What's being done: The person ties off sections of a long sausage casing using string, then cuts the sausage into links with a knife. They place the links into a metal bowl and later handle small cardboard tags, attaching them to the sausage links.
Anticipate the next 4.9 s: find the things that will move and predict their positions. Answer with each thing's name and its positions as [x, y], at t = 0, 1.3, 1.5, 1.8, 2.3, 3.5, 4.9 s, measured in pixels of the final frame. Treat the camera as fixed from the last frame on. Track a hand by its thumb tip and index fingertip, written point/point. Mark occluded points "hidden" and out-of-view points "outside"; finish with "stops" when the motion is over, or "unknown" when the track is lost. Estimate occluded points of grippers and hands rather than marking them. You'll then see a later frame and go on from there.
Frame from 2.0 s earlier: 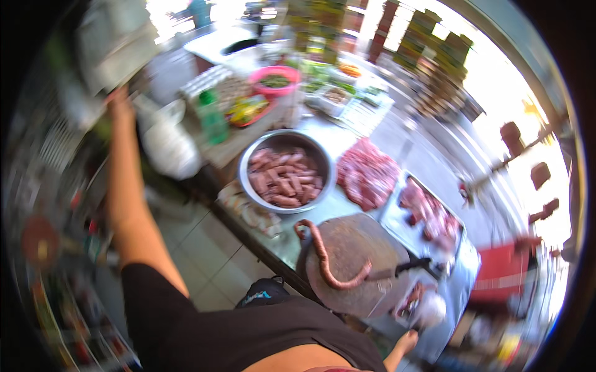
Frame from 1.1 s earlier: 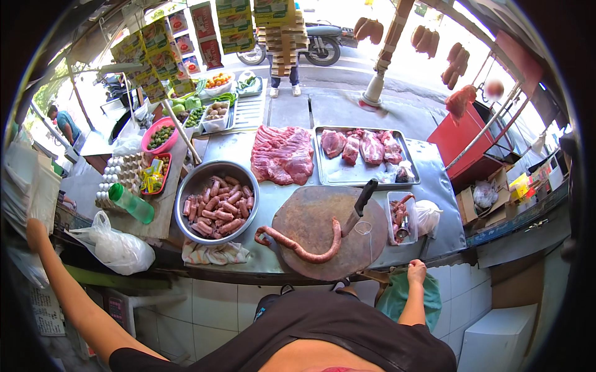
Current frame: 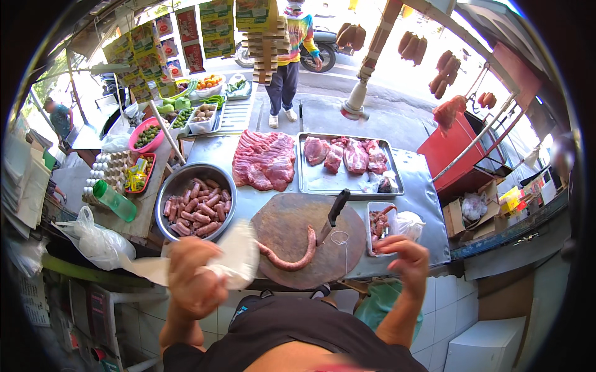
white plastic carrier bag: [219, 262] [429, 273] [428, 265] [422, 251] [410, 242] [370, 213] [357, 232]
small plastic bag of meat: [407, 225] [407, 225] [407, 225] [407, 225] [407, 225] [422, 220] [376, 224]
left hand: [224, 276]/[214, 278] [416, 262]/[415, 265] [416, 252]/[415, 255] [415, 243]/[413, 240] [396, 228]/[396, 227] [369, 229]/[370, 216] [372, 232]/[376, 211]
right hand: [388, 269]/[384, 250] [460, 270]/[457, 270] [454, 258]/[453, 256] [425, 249]/[428, 243] [427, 246]/[428, 248] [434, 217]/[433, 215] [384, 222]/[380, 221]

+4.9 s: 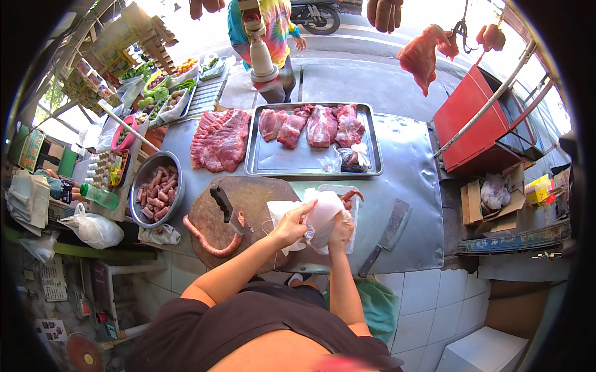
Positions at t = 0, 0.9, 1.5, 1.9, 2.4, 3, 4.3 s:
white plastic carrier bag: [291, 223] [304, 218] [314, 225] [352, 259] [240, 232] [152, 201] [202, 133]
left hand: [305, 227]/[315, 199] [305, 198]/[304, 194] [331, 229]/[335, 222] [336, 283]/[343, 238] [280, 260]/[265, 248] [138, 168]/[142, 164] [186, 187]/[184, 179]
right hand: [335, 212]/[333, 210] [314, 245]/[313, 223] [338, 227]/[336, 209] [367, 234]/[371, 224] [218, 253]/[243, 236] [302, 218]/[306, 210] [324, 248]/[329, 245]

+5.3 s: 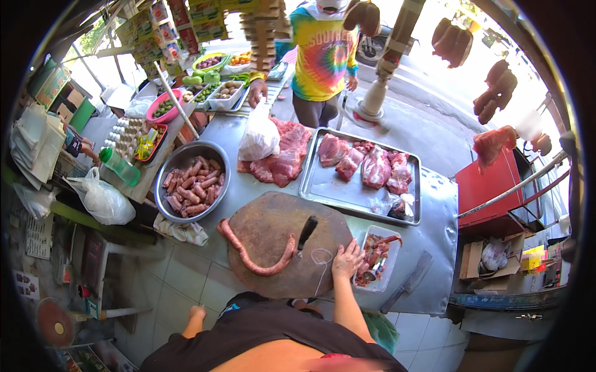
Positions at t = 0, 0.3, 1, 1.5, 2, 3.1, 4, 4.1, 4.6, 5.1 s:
left hand: [204, 306]/[201, 311] [210, 288]/[209, 291] [242, 330]/[241, 321] [258, 325]/[256, 327] [248, 311]/[248, 314] [242, 272]/[240, 265] [267, 309]/[274, 306] [275, 306]/[281, 301] [273, 267]/[269, 251] [270, 265]/[268, 252]
right hand: [340, 247]/[356, 239] [345, 247]/[360, 240] [356, 252]/[365, 248] [357, 258]/[365, 254] [351, 251]/[363, 243] [346, 245]/[355, 238] [322, 261]/[328, 253] [321, 257]/[327, 253] [333, 254]/[334, 254] [336, 255]/[335, 257]

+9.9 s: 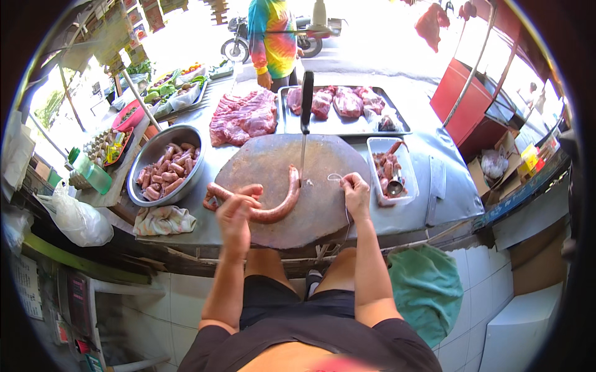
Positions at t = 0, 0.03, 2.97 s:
left hand: [251, 209]/[256, 202] [235, 214]/[244, 211] unknown

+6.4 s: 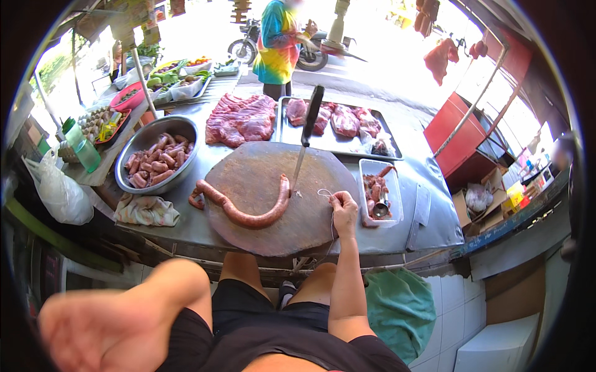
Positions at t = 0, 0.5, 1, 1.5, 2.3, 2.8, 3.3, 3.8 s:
piece of white string: [326, 194] [327, 194] [326, 195] [331, 224] [324, 236] [315, 241] [328, 231] [319, 252]
left hand: outside [325, 246]/[323, 244] [322, 227]/[320, 243] [328, 235]/[328, 208] [321, 229]/[323, 232] [313, 227]/[315, 232] [307, 221]/[312, 224] [322, 242]/[323, 247]
right hand: [333, 196]/[332, 198] [334, 195]/[334, 199] [332, 195]/[333, 198] [341, 214]/[339, 216] [340, 224]/[337, 225] [318, 240]/[315, 242] [347, 231]/[338, 236] [326, 249]/[321, 253]

